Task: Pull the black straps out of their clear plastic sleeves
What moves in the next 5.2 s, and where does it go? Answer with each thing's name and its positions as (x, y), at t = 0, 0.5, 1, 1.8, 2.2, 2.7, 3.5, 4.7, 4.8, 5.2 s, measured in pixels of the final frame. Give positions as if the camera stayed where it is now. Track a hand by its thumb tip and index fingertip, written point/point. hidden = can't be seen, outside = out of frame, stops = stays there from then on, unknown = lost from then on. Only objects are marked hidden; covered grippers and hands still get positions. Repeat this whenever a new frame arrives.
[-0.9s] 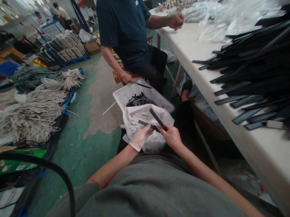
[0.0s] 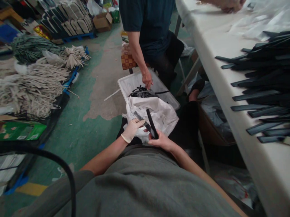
black strap: (148, 127) (136, 114) (135, 115) (132, 115) (133, 123) (145, 133) (139, 130) (143, 128) (143, 128) (146, 124)
black strap: hidden (154, 125) hidden hidden hidden (148, 127) (147, 128) (152, 126) (152, 125) (165, 124)
black strap: (152, 123) hidden hidden (144, 111) (141, 120) (156, 129) (144, 121) (151, 121) (152, 120) (164, 118)
clear plastic sleeve: (138, 116) (113, 100) (107, 104) (95, 112) (104, 119) (120, 123) (116, 122) (121, 119) (121, 119) (138, 122)
left hand: (146, 121)/(147, 122) (120, 102)/(120, 104) unknown
right hand: (148, 141)/(145, 133) (163, 139)/(160, 133) (194, 123)/(185, 124) (152, 121)/(151, 120) (149, 127)/(152, 131) (156, 137)/(163, 144) (145, 131)/(151, 138) (149, 131)/(150, 132) (150, 131)/(148, 126) (159, 128)/(159, 129)

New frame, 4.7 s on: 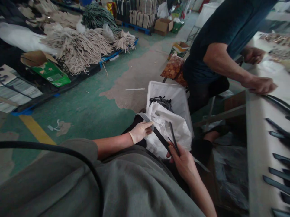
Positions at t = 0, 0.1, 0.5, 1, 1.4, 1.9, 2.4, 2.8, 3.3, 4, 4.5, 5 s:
black strap: (161, 138) (161, 138) (165, 136) (160, 146) (169, 159) (164, 144) (186, 105) hidden hidden hidden hidden hidden
black strap: (172, 142) (172, 141) (185, 148) (201, 148) (218, 147) (262, 176) (204, 159) (183, 153) (187, 146) (195, 132) (189, 128) (193, 130)
black strap: (174, 137) (174, 136) (188, 142) (206, 140) (229, 138) (289, 172) (227, 147) (181, 148) (255, 128) (205, 125) (197, 124) (197, 124)
clear plastic sleeve: (145, 118) (146, 118) (160, 130) (160, 146) (169, 159) (173, 144) (187, 109) hidden hidden hidden hidden hidden
left hand: (155, 123)/(153, 124) (156, 124)/(153, 125) (149, 117)/(153, 120) (159, 103)/(159, 101) (183, 154)/(184, 153) (179, 134)/(173, 135) (183, 95)/(181, 93) (174, 142)/(171, 144) (194, 148)/(189, 149) (165, 132)/(161, 131) (173, 138)/(171, 141) (173, 151)/(166, 148)
right hand: (168, 144)/(165, 145) (169, 145)/(166, 139) (180, 149)/(174, 148) unknown

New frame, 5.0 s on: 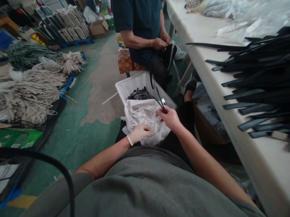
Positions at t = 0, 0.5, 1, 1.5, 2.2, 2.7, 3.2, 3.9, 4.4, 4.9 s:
black strap: (160, 105) (159, 105) (161, 105) (161, 106) (152, 136) (147, 133) (146, 129) (144, 128) (144, 128) (138, 126)
black strap: (160, 98) (160, 99) (162, 100) (163, 100) (163, 121) (156, 121) (151, 120) (148, 126) (152, 119) (141, 121)
clear plastic sleeve: hidden hidden hidden hidden (92, 96) (130, 128) (131, 126) (129, 123) (120, 119) (118, 124)
left hand: (157, 134)/(151, 135) (157, 120)/(156, 125) (159, 131)/(160, 133) (161, 140)/(160, 141) (100, 106)/(104, 107) (136, 124)/(138, 126) (138, 124)/(140, 128) (137, 124)/(140, 126) (132, 122)/(135, 124) (131, 122)/(136, 123)
right hand: (156, 111)/(157, 114) (156, 112)/(157, 114) (157, 112)/(158, 114) (158, 112)/(158, 114) (155, 132)/(160, 138) (151, 132)/(154, 136) (150, 128)/(154, 132) (149, 129)/(151, 132) (150, 129)/(156, 135) (144, 127)/(151, 132)

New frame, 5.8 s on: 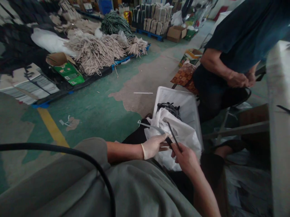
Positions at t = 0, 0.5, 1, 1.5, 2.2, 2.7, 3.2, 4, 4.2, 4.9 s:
black strap: (168, 140) (170, 140) (164, 135) (169, 150) (172, 152) (163, 139) (160, 138) (194, 166) (202, 169) (210, 117)
black strap: (174, 136) (183, 141) (180, 146) (182, 156) (191, 161) (170, 142) (218, 179) (256, 168) (268, 181) outside
clear plastic sleeve: (152, 127) (154, 124) (145, 110) (148, 127) (153, 127) (154, 130) (160, 138) (194, 166) (195, 168) (213, 124)
left hand: (166, 132)/(170, 136) (166, 131)/(171, 136) (153, 114)/(157, 115) (158, 131)/(160, 134) (159, 128)/(161, 131) (170, 143)/(174, 147) (144, 98)/(148, 97) (189, 169)/(198, 156) (194, 167)/(193, 167) (215, 87)/(209, 89)
right hand: (174, 144)/(174, 154) (177, 146)/(178, 157) (175, 153)/(174, 164) (179, 162)/(183, 175) (185, 167)/(185, 177) (173, 151)/(170, 145) (202, 179)/(193, 177) (224, 168)/(210, 166) (230, 175)/(217, 175) (285, 173)/(272, 166)

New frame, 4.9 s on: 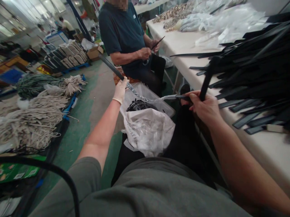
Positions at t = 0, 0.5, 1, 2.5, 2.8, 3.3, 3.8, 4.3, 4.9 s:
black strap: (208, 78) (182, 118) (177, 124) (148, 93) (156, 122) (151, 138) (144, 140) (142, 137) (135, 134)
clear plastic sleeve: hidden hidden hidden (151, 123) (96, 110) (104, 149) (125, 140) (126, 134) (115, 138)
left hand: (127, 78)/(128, 80) (153, 137)/(146, 141) (150, 128)/(149, 132) (153, 141)/(153, 143) (64, 113)/(66, 113) (129, 132)/(132, 134) (135, 132)/(139, 134) (134, 134)/(138, 135) (124, 131)/(130, 132)
right hand: (188, 95)/(185, 95) (174, 127)/(170, 130) (170, 133)/(168, 135) (147, 106)/(148, 109) (152, 130)/(153, 133) (155, 146)/(160, 157) (149, 147)/(154, 157) (146, 139)/(142, 132) (137, 134)/(134, 123)

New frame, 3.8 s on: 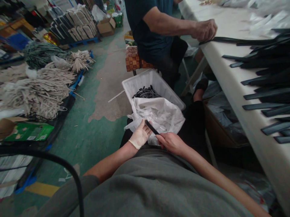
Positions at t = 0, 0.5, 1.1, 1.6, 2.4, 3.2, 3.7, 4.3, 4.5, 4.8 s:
black strap: (152, 128) (152, 125) (146, 120) (141, 119) (143, 119) (157, 131) (146, 153) (158, 129) (177, 121) (180, 139)
clear plastic sleeve: (133, 125) (135, 120) (124, 121) (124, 119) (128, 118) (152, 130) (146, 153) (155, 134) (161, 135) (167, 142)
left hand: (144, 119)/(147, 122) (143, 120)/(147, 123) (135, 116)/(141, 118) (139, 117)/(147, 118) (142, 115)/(150, 117) (129, 119)/(137, 120) (149, 121)/(152, 120) (169, 118)/(172, 114) (174, 133)/(174, 138) (150, 101)/(152, 108)
right hand: (156, 135)/(160, 146) (156, 127)/(152, 120) (149, 121)/(147, 109) (151, 120)/(147, 111) (155, 128)/(149, 119) (176, 119)/(173, 121) (173, 110)/(167, 112) (167, 112)/(161, 111) (190, 106)/(183, 105) (249, 89)/(245, 86)

